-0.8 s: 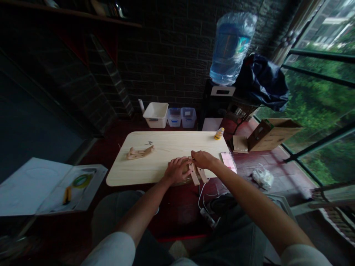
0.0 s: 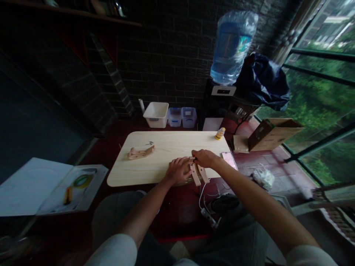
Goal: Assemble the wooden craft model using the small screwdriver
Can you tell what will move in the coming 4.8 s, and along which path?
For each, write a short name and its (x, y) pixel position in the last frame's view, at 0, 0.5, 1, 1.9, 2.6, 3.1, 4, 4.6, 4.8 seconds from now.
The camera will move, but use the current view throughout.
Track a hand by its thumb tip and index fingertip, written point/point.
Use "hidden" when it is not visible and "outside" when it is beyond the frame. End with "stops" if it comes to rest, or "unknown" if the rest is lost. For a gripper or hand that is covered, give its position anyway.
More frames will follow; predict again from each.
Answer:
left hand: (191, 172)/(193, 163) (192, 172)/(193, 163) (192, 172)/(193, 163) (192, 172)/(193, 163) (192, 172)/(193, 163) (192, 171)/(193, 163) (191, 171)/(191, 162) (189, 173)/(190, 161) (186, 163)/(187, 159)

